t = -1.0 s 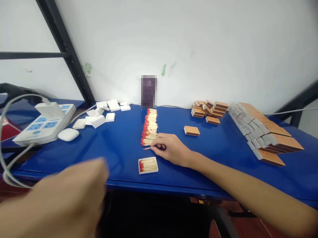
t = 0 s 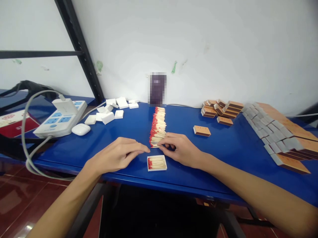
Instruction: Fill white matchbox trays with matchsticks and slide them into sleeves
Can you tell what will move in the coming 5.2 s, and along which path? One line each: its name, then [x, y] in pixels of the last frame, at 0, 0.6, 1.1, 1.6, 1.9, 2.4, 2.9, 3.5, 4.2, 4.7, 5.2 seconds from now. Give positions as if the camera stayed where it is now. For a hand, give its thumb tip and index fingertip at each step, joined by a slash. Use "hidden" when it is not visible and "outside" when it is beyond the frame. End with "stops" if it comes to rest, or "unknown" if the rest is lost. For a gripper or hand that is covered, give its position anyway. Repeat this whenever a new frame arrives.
left hand: [140, 150]/[149, 151] [148, 166]/[152, 148] [155, 174]/[146, 161] [154, 177]/[146, 152] [153, 177]/[150, 147] [154, 177]/[150, 146] [155, 177]/[150, 146] [154, 177]/[152, 146] [155, 177]/[150, 145] [154, 178]/[150, 141] [154, 178]/[150, 143]

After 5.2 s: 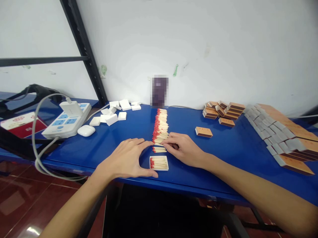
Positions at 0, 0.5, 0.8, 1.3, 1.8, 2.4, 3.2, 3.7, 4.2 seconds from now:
left hand: [157, 177]/[153, 143] [157, 178]/[153, 144] [157, 177]/[153, 145] [158, 177]/[152, 144] [158, 177]/[152, 142] [158, 177]/[152, 142] [158, 177]/[153, 145] [157, 177]/[153, 144] [157, 176]/[152, 152]
right hand: [164, 144]/[165, 152] [165, 146]/[164, 151] [165, 144]/[162, 147] [166, 143]/[161, 147] [165, 144]/[161, 148] [165, 144]/[162, 148] [165, 144]/[163, 148] [165, 147]/[163, 151] [163, 155]/[161, 152]

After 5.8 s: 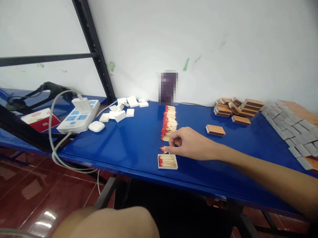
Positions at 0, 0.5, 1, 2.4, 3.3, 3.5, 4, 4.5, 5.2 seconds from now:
small bunch of red-tipped matchsticks: [167, 150] [167, 150] [167, 150] [164, 146] [167, 159] [167, 160] hidden hidden hidden
right hand: [165, 150]/[178, 152] [171, 148]/[178, 153] [172, 148]/[173, 151] [169, 147]/[169, 150] [175, 162]/[174, 163] [175, 160]/[177, 164] [172, 155]/[174, 158] [168, 147]/[167, 149] [173, 150]/[174, 152]

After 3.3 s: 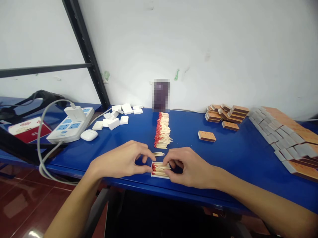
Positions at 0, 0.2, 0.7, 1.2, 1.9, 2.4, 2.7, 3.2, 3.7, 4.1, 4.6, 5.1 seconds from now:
small bunch of red-tipped matchsticks: [158, 154] [158, 154] [158, 154] [158, 155] [160, 157] [160, 168] hidden hidden hidden hidden hidden hidden
left hand: [152, 170]/[156, 164] [153, 177]/[151, 166] [159, 170]/[155, 169] [156, 154]/[154, 152] [156, 155]/[153, 158] [153, 176]/[152, 163] [156, 177]/[153, 167] [156, 178]/[154, 166] [156, 179]/[153, 166] [157, 179]/[156, 164] [153, 145]/[152, 154] [151, 149]/[157, 146]
right hand: [167, 171]/[167, 171] [168, 168]/[169, 173] [165, 164]/[167, 166] [162, 154]/[161, 157] [167, 158]/[167, 160] [167, 171]/[168, 172] [164, 178]/[156, 175] [164, 178]/[160, 171] [166, 180]/[158, 173] [170, 153]/[166, 152] [166, 149]/[165, 149] [167, 151]/[165, 153]

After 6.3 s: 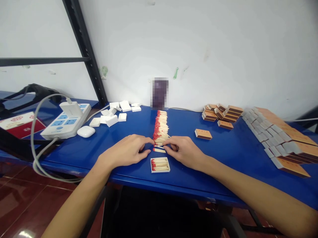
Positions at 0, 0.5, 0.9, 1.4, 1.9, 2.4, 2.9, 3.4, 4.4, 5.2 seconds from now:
right hand: [165, 147]/[162, 147] [165, 149]/[163, 150] [165, 149]/[162, 150] [166, 148]/[164, 152] [167, 147]/[163, 149] [168, 146]/[165, 150] [169, 147]/[165, 149] [170, 150]/[169, 152] [164, 150]/[163, 151] [165, 151]/[163, 153]

